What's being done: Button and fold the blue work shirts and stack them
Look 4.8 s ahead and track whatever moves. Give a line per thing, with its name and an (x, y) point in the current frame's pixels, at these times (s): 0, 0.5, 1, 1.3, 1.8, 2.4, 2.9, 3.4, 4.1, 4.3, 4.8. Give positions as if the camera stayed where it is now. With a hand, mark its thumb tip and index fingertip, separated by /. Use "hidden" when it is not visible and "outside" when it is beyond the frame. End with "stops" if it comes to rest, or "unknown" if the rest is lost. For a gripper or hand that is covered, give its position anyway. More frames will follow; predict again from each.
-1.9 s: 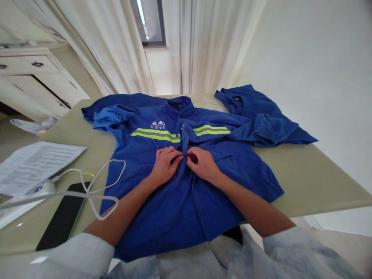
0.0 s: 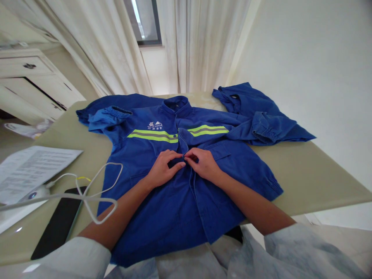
left hand: (183, 163)/(185, 158) (180, 162)/(184, 160) (181, 162)/(184, 157) (182, 163)/(187, 157) (177, 158)/(180, 156) (176, 162)/(184, 159) (180, 172)/(179, 169) (179, 169)/(178, 170) (178, 172)/(180, 171) (180, 176)/(181, 174) (179, 174)/(177, 178)
right hand: (186, 159)/(185, 159) (185, 162)/(185, 160) (186, 161)/(188, 160) (186, 162)/(188, 161) (194, 156)/(189, 154) (185, 169)/(186, 167) (183, 170)/(186, 167) (185, 170)/(184, 170) (185, 169)/(184, 168) stops

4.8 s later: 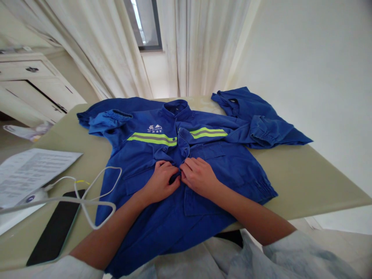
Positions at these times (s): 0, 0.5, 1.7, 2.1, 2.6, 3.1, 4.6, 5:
left hand: (178, 177)/(176, 181) (178, 178)/(177, 182) (180, 179)/(178, 183) (180, 173)/(174, 183) (180, 174)/(177, 182) (180, 177)/(178, 179) (183, 182)/(178, 177) (183, 184)/(181, 181)
right hand: (183, 171)/(184, 172) (183, 172)/(184, 174) (187, 177)/(187, 177) (185, 176)/(186, 176) (185, 176)/(187, 175) (186, 175)/(185, 174) (185, 178)/(185, 179) (186, 180)/(186, 182)

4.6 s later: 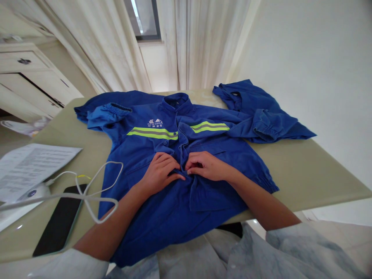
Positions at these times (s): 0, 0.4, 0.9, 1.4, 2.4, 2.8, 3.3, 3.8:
right hand: (187, 173)/(187, 174) (188, 175)/(188, 176) (188, 175)/(186, 176) (187, 175)/(187, 175) (187, 174)/(185, 174) (187, 178)/(184, 174) stops

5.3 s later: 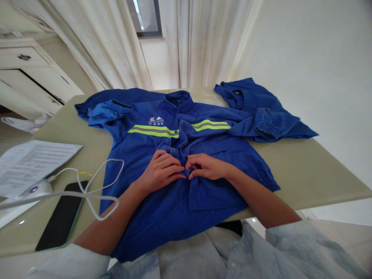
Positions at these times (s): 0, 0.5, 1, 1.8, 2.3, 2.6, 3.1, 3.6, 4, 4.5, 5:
blue work shirt with yellow reflective stripes: (184, 159) (184, 159) (183, 161) (183, 149) (189, 142) (185, 144) (185, 149) (179, 133) (180, 132) (181, 140) (186, 140)
left hand: (184, 175)/(183, 170) (183, 175)/(182, 169) (179, 159)/(177, 145) (163, 107)/(160, 94) (167, 91)/(163, 87) (170, 96)/(167, 95) (170, 112)/(170, 106) (168, 94)/(165, 82) (175, 112)/(176, 108) (176, 152)/(182, 141) (187, 165)/(192, 157)
right hand: (187, 180)/(187, 173) (188, 177)/(190, 173) (232, 137)/(231, 132) (187, 108)/(193, 95) (189, 86)/(191, 85) (190, 97)/(191, 93) (195, 110)/(191, 103) (187, 93)/(190, 83) (186, 110)/(186, 107) (195, 161)/(196, 157) (199, 160)/(195, 153)

